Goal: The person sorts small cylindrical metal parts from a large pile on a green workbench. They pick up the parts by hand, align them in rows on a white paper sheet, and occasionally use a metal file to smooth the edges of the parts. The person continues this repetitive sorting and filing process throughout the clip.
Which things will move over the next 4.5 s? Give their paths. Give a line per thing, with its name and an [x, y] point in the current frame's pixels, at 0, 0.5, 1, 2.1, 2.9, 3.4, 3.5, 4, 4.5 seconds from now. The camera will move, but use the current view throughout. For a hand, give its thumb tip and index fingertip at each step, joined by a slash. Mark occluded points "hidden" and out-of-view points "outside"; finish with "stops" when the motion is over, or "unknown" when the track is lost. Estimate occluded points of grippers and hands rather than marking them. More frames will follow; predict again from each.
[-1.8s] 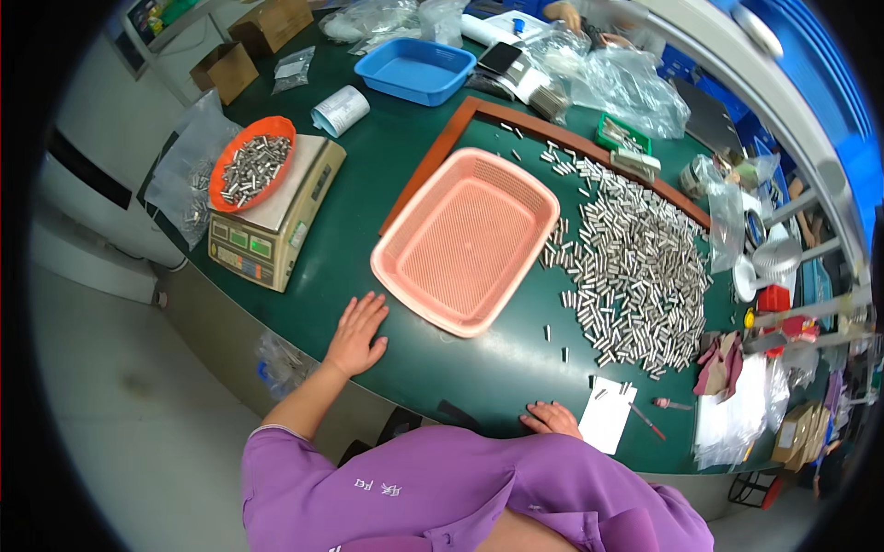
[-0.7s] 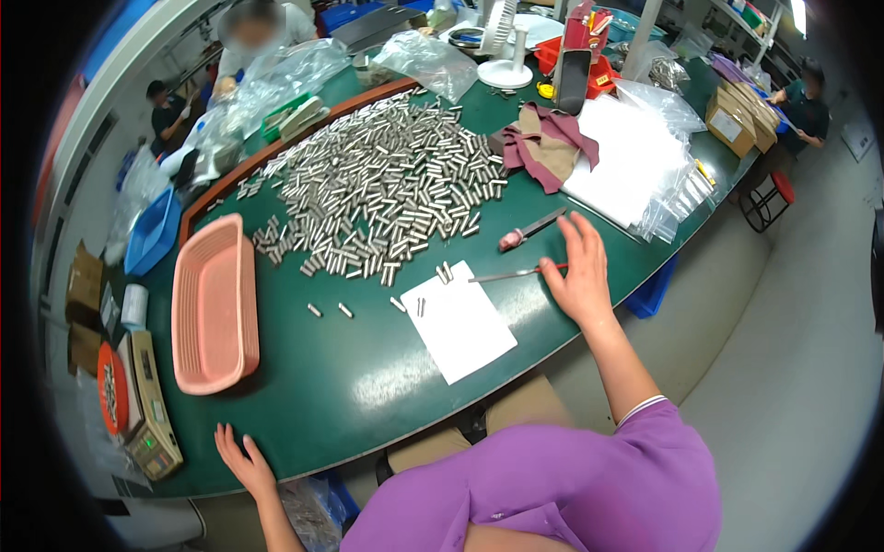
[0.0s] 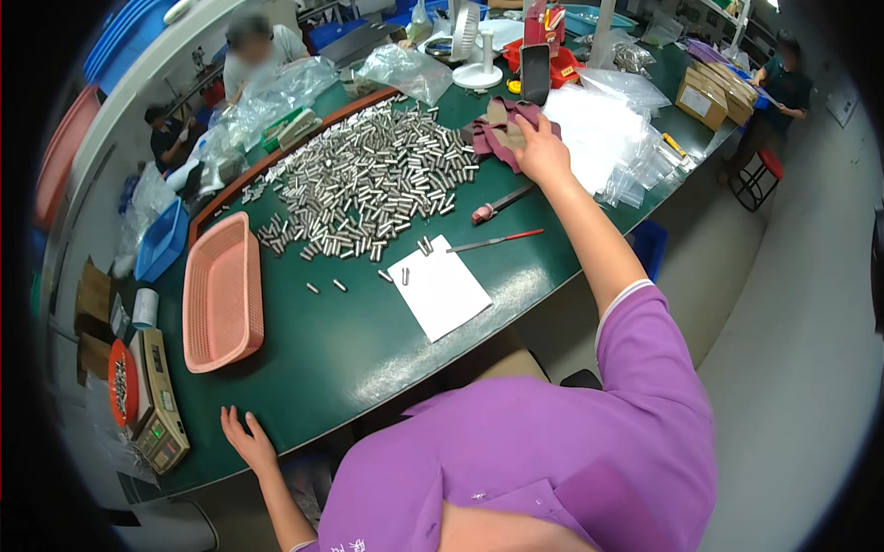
left hand: [245, 416]/[230, 408] [246, 419]/[236, 417] [244, 420]/[238, 418] [244, 422]/[238, 421] [336, 308]/[324, 280] [365, 279]/[359, 260] [367, 275]/[360, 257] [375, 273]/[369, 266] [364, 278]/[365, 270]
right hand: [520, 150]/[521, 119] [517, 137]/[526, 132] [525, 97]/[561, 78] [440, 212]/[427, 171] [371, 273]/[367, 267] [376, 267]/[374, 263] [377, 263]/[376, 259] [385, 267]/[383, 262] [388, 270]/[384, 268]

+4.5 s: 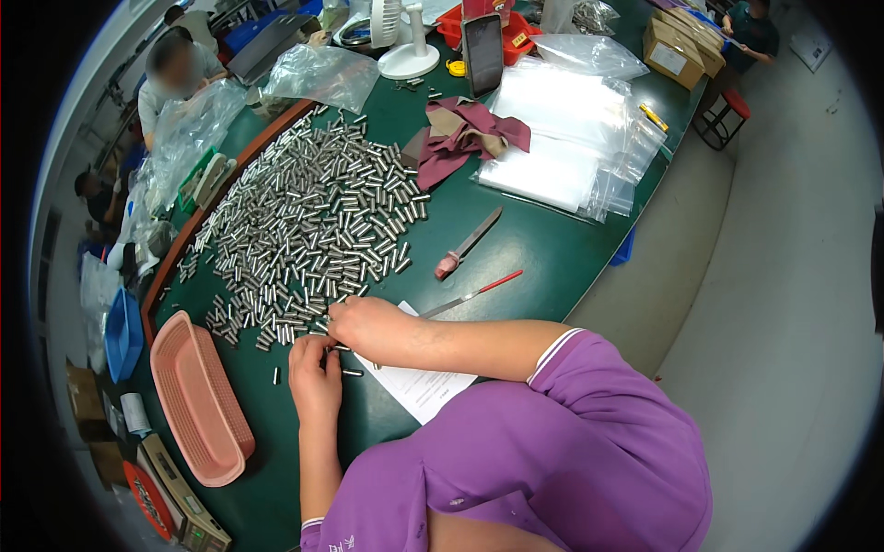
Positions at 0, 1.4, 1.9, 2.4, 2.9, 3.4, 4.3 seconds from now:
bunch of small metal cylinders: hidden [358, 348] [358, 352] [354, 357] [356, 359] [351, 350] [347, 363]
left hand: [329, 353]/[328, 346] [359, 380]/[338, 360] [352, 371]/[340, 352] [339, 369]/[332, 345] [349, 379]/[342, 350] [360, 382]/[352, 366] [355, 389]/[334, 379]
right hand: [352, 340]/[347, 338] [381, 337]/[363, 325] [370, 347]/[348, 337] [366, 349]/[344, 342] [387, 342]/[377, 337] [370, 350]/[346, 337] [368, 354]/[347, 344]

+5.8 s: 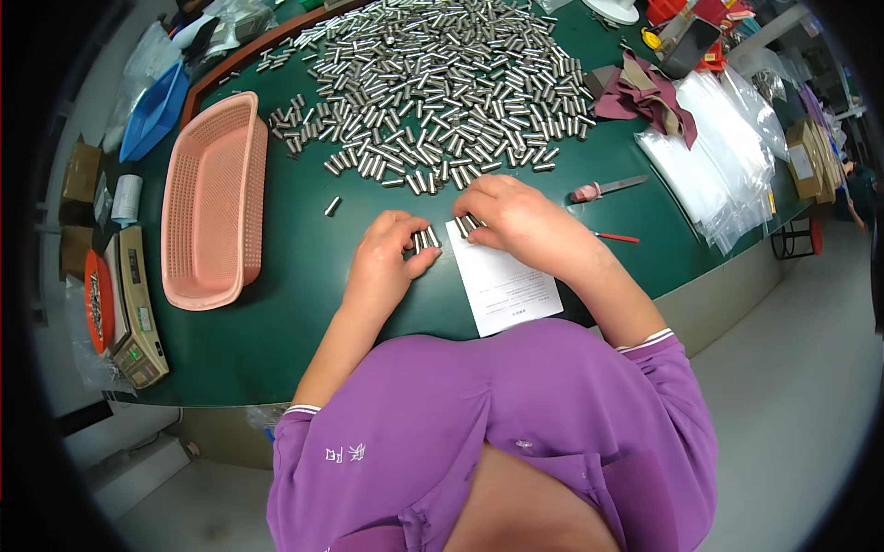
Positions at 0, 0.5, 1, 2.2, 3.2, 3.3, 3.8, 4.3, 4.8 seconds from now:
white paper sheet: [503, 273] [498, 265] [503, 264] [453, 278] stops
bunch of small metal cylinders: [445, 233] [461, 260] [489, 256] [449, 283] stops
left hand: [430, 254]/[424, 227] [435, 276]/[434, 251] [465, 273]/[463, 248] [440, 296]/[436, 272] [429, 309]/[432, 255] [437, 308]/[433, 253] [443, 296]/[434, 273] stops
right hand: [478, 240]/[464, 215] [490, 271]/[482, 247] [516, 269]/[510, 245] [468, 300]/[455, 268] [472, 294]/[461, 269] [470, 293]/[460, 270] [469, 294]/[452, 267] stops

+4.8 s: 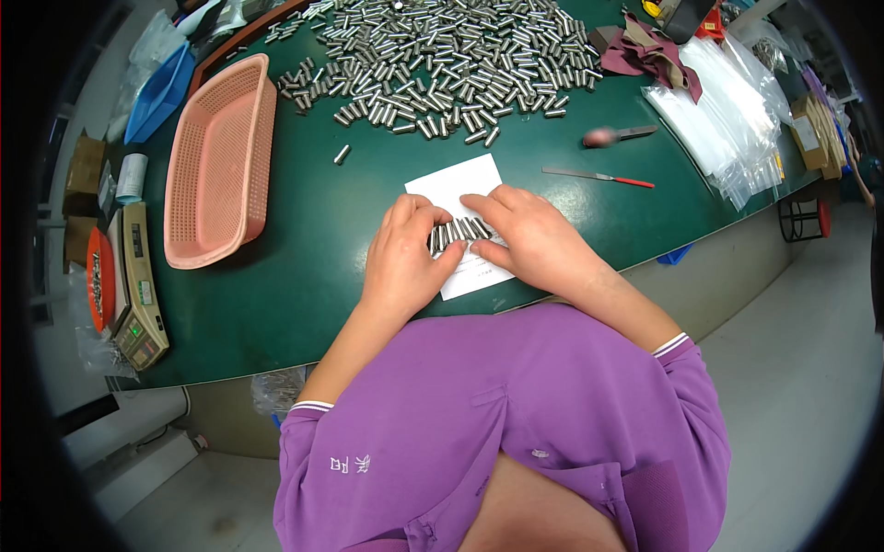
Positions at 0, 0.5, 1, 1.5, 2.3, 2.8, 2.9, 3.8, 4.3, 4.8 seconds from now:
left hand: [453, 247]/[442, 221] [437, 259]/[436, 202] [434, 260]/[450, 205] [424, 254]/[439, 209] [423, 253]/[436, 205] [430, 252]/[444, 206] [433, 251]/[445, 206] [463, 250]/[448, 208] [421, 250]/[437, 214] [419, 249]/[438, 227]
right hand: [482, 247]/[464, 211] [493, 238]/[478, 207] [522, 217]/[495, 192] [517, 218]/[490, 194] [508, 232]/[485, 203] [515, 227]/[493, 198] [515, 227]/[492, 196] [516, 219]/[490, 193] [514, 225]/[489, 197] [508, 231]/[482, 203]

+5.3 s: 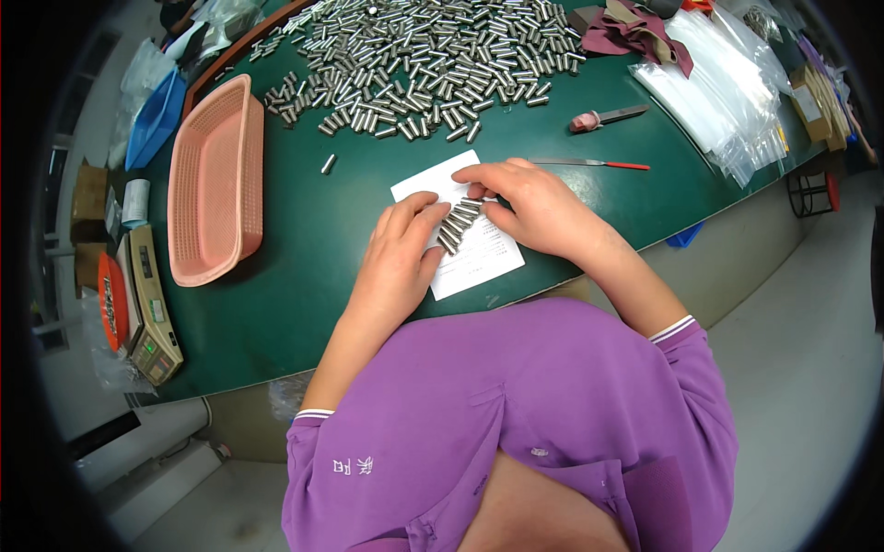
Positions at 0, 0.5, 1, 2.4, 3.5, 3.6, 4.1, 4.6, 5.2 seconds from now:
red-handled metal file: [591, 163] [591, 163] [591, 163] [591, 163] [591, 163] [585, 163] [492, 183] [484, 193] [441, 200]
bunch of small metal cylinders: [457, 225] [462, 204] [463, 194] [463, 200] stops
left hand: [433, 252]/[445, 208] [450, 234]/[446, 162] [442, 231]/[434, 161] [446, 231]/[447, 180] [436, 202]/[437, 172] [436, 204]/[438, 171] [437, 206]/[441, 172] [447, 217]/[446, 181] [440, 220]/[436, 182]
right hand: [491, 204]/[464, 180] [497, 179]/[466, 155] [501, 171]/[471, 145] [494, 181]/[471, 154] [578, 160]/[578, 142] [594, 172]/[597, 159] [507, 175]/[505, 175] [486, 193]/[498, 191] [440, 210]/[455, 172]

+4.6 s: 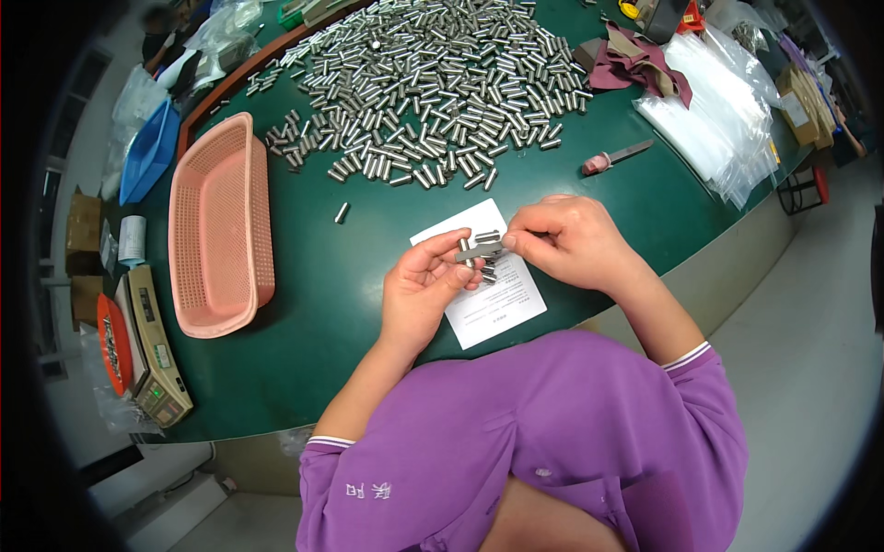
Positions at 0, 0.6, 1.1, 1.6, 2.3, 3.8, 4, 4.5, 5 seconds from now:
red-handled metal file: [508, 246] [474, 259] [532, 234] [475, 259] [473, 259] [600, 217] stops
small metal cylinder: [467, 253] [459, 251] [450, 251] [463, 250] [461, 250] [447, 248] [453, 247] [480, 207] [485, 227]
left hand: [469, 266]/[464, 229] [461, 270]/[454, 231] [452, 266]/[444, 225] [467, 267]/[457, 230] [465, 268]/[456, 230] [448, 252]/[448, 236] [444, 251]/[451, 240] [442, 242]/[433, 215] [465, 288]/[466, 216]
right hand: [507, 243]/[517, 239] [463, 262]/[477, 224] [523, 233]/[537, 201] [475, 255]/[487, 219] [474, 258]/[484, 224] [518, 243]/[516, 221] [482, 253]/[472, 225] [497, 213]/[496, 199] [506, 230]/[497, 221]

